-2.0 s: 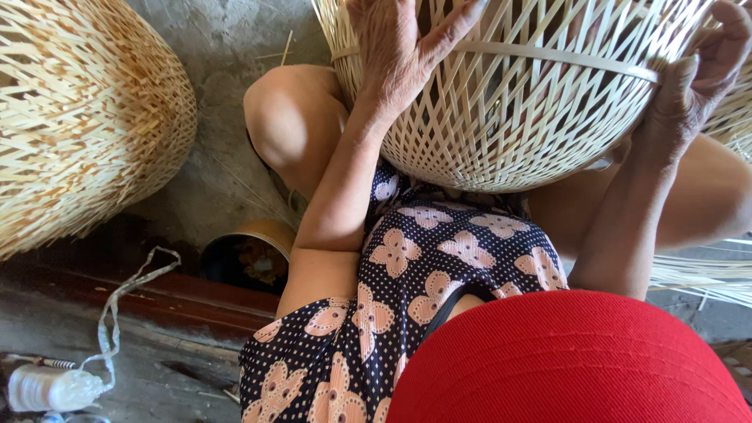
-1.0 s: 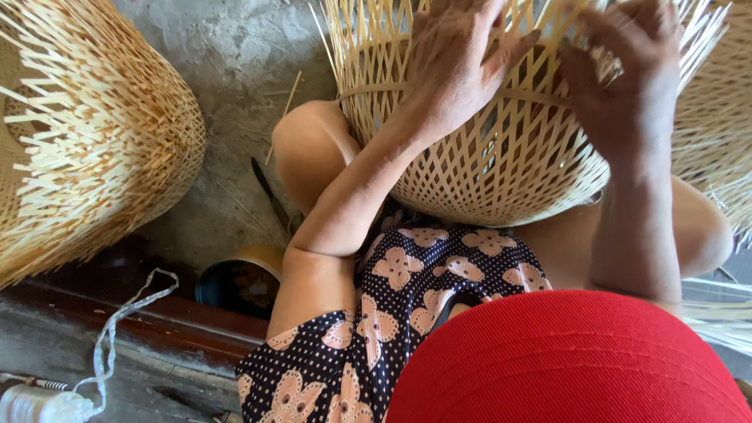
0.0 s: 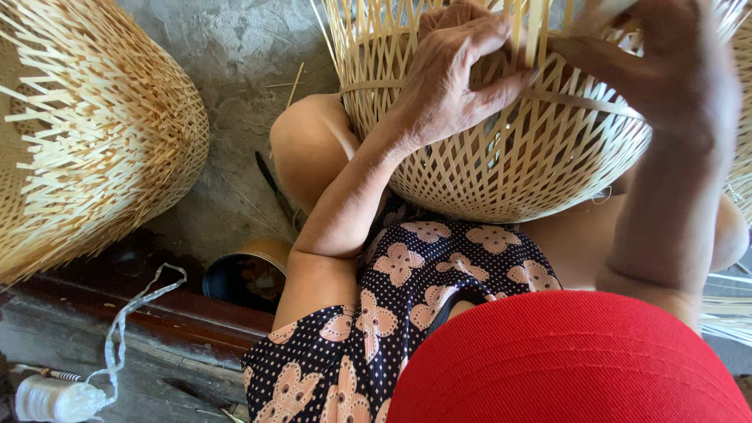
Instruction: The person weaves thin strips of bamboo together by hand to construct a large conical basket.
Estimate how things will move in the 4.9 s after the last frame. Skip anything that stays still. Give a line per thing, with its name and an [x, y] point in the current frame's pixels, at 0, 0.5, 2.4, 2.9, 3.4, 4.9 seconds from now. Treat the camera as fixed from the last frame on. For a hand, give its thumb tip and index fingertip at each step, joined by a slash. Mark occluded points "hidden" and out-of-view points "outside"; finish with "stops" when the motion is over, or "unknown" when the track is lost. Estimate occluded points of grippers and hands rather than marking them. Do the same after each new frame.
right hand: [564, 53]/[570, 46] [559, 68]/[572, 56] [565, 53]/[580, 38] [589, 145]/[599, 130] [565, 148]/[572, 128] [550, 74]/[565, 68]

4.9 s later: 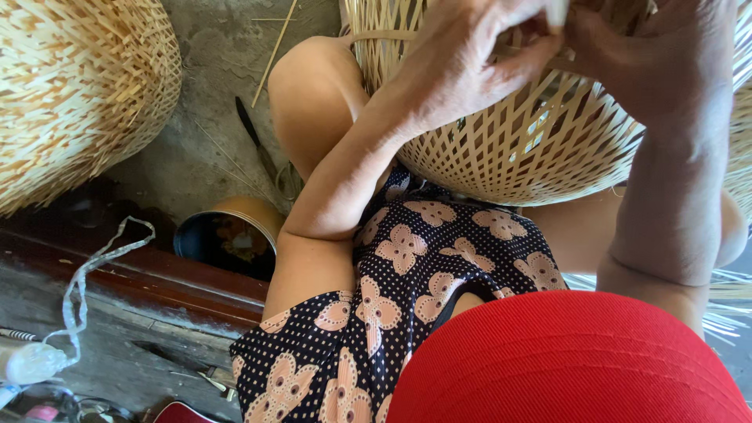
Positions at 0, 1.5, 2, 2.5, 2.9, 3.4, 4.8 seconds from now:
partly woven bamboo basket with a band around it: [529, 100] [511, 106] [539, 103] [586, 86] [607, 91] [581, 90] [569, 91]
left hand: [549, 43]/[549, 31] [545, 32]/[536, 17] [519, 67]/outside [520, 60]/outside [550, 21]/outside [655, 1]/outside [641, 28]/[641, 11]
right hand: [576, 32]/[594, 23] [573, 50]/[599, 22] [699, 106]/outside [730, 74]/outside outside outside [738, 44]/[750, 38]

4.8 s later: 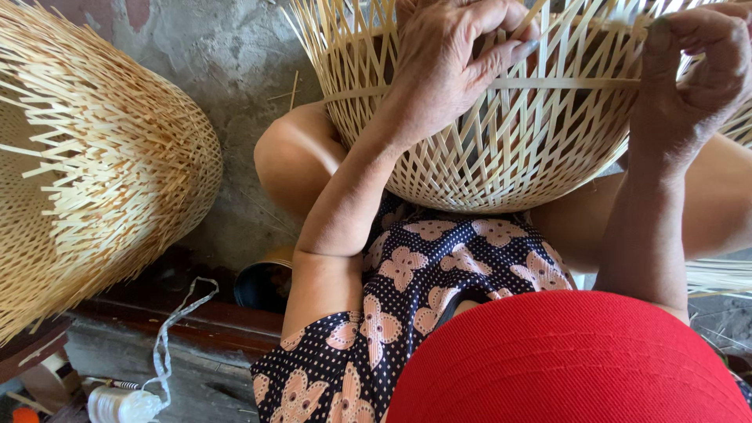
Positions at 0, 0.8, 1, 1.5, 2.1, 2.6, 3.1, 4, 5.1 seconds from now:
partly woven bamboo basket with a band around it: [499, 103] [506, 106] [505, 107] [502, 106] [502, 104] [507, 89] [488, 89] [492, 105] [512, 83]
left hand: [530, 51]/[524, 38] [535, 47]/[522, 36] [534, 54]/[524, 41] [537, 59]/[530, 42] [525, 52]/[521, 38] [350, 5]/outside [299, 12]/[308, 11] [294, 51]/[297, 49] [521, 190]/[511, 116]
right hand: [654, 53]/[661, 47] [605, 74]/[607, 67] [603, 70]/[604, 57] [581, 73]/[596, 39] [575, 84]/[613, 25] [648, 65]/[728, 0] [641, 73]/[732, 6] [660, 61]/[648, 37] [548, 130]/[563, 135]

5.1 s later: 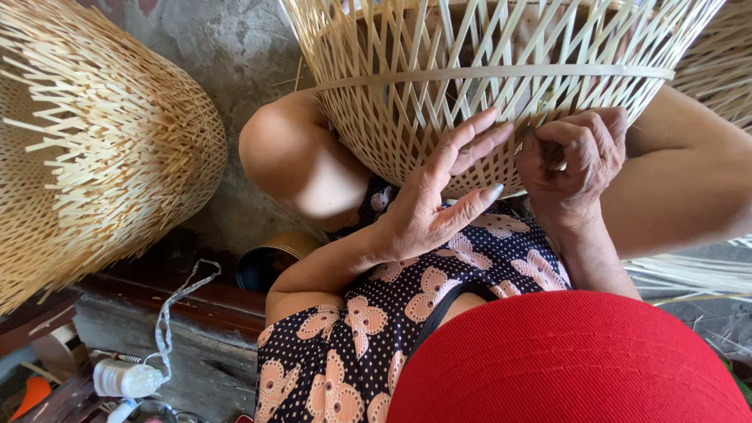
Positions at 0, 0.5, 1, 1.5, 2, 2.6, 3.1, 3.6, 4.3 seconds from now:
partly woven bamboo basket with a band around it: [488, 85] [498, 86] [492, 93] [479, 100] [467, 102] [471, 118] [486, 117] [506, 84] [484, 72]
left hand: [493, 194]/[480, 119] [477, 79]/[480, 51] [515, 39]/outside [511, 62]/[488, 50] [562, 115]/[547, 102] [566, 164]/[560, 143] [573, 162]/[573, 138] [559, 26]/[554, 31] [524, 3]/outside
right hand: [532, 131]/[545, 137] [608, 93]/[614, 96] [557, 33]/[566, 7] [552, 57]/[565, 38] [590, 88]/[595, 80] [576, 122]/[580, 103] [587, 122]/[593, 95] outside [543, 16]/[561, 1]

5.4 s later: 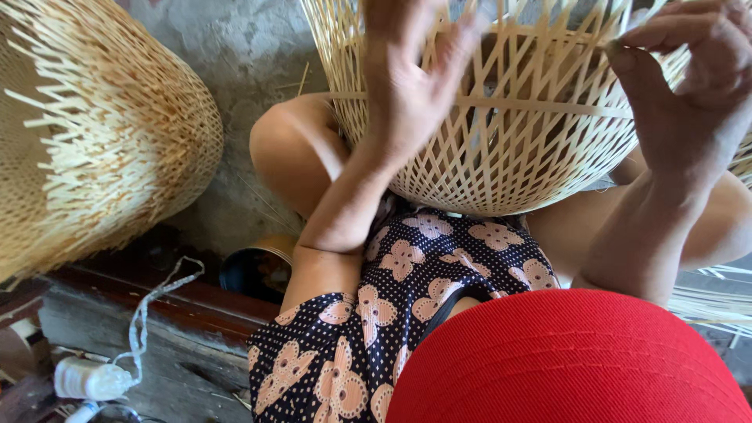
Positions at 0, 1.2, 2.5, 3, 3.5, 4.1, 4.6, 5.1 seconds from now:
partly woven bamboo basket with a band around it: [493, 108] [512, 118] [505, 118] [509, 122] stops
left hand: [486, 29]/outside [541, 59]/[536, 37] [512, 30]/outside [539, 80]/[541, 46] [540, 63]/[544, 11] [522, 70]/[527, 55] [519, 61]/[514, 52] [514, 54]/[521, 7]
right hand: [605, 69]/[619, 50] [583, 59]/[597, 53] [555, 59]/[564, 51] [571, 64]/[588, 56] [557, 73]/[569, 57] [517, 70]/[537, 59] [546, 64]/[564, 52] [554, 59]/[568, 43]

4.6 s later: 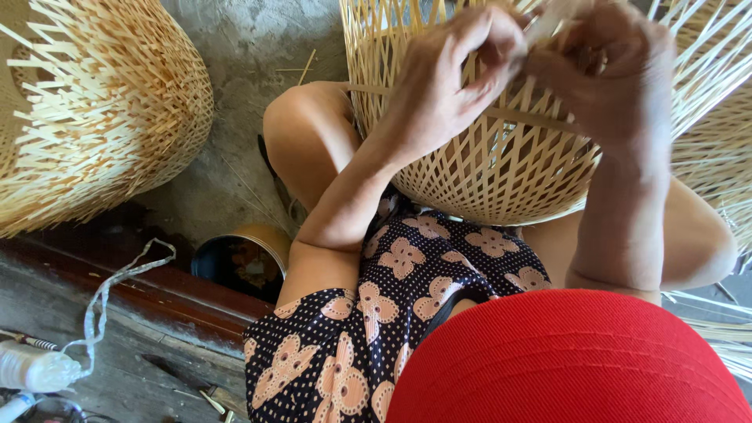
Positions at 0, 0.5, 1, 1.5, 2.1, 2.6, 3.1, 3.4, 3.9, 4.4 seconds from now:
partly woven bamboo basket with a band around it: [511, 120] [507, 120] [508, 113] [501, 106] [506, 105] [513, 99] [506, 111] [505, 114] [500, 124] [502, 125]
left hand: [517, 57]/[513, 47] [509, 50]/[518, 1] [481, 59]/[455, 1] [420, 103]/[358, 19] [432, 80]/[367, 1] [363, 36]/[392, 39] [329, 29]/[317, 18] [392, 47]/[393, 28] [530, 82]/[514, 26] [525, 88]/[516, 74]
right hand: [542, 61]/[560, 49] [552, 56]/[567, 40] [659, 66]/[699, 34] [656, 117]/[711, 64] [675, 119]/[676, 84] [726, 126]/[715, 82] [711, 106]/[706, 76] [691, 98]/[736, 89] [565, 77]/[589, 39] [525, 91]/[536, 50]

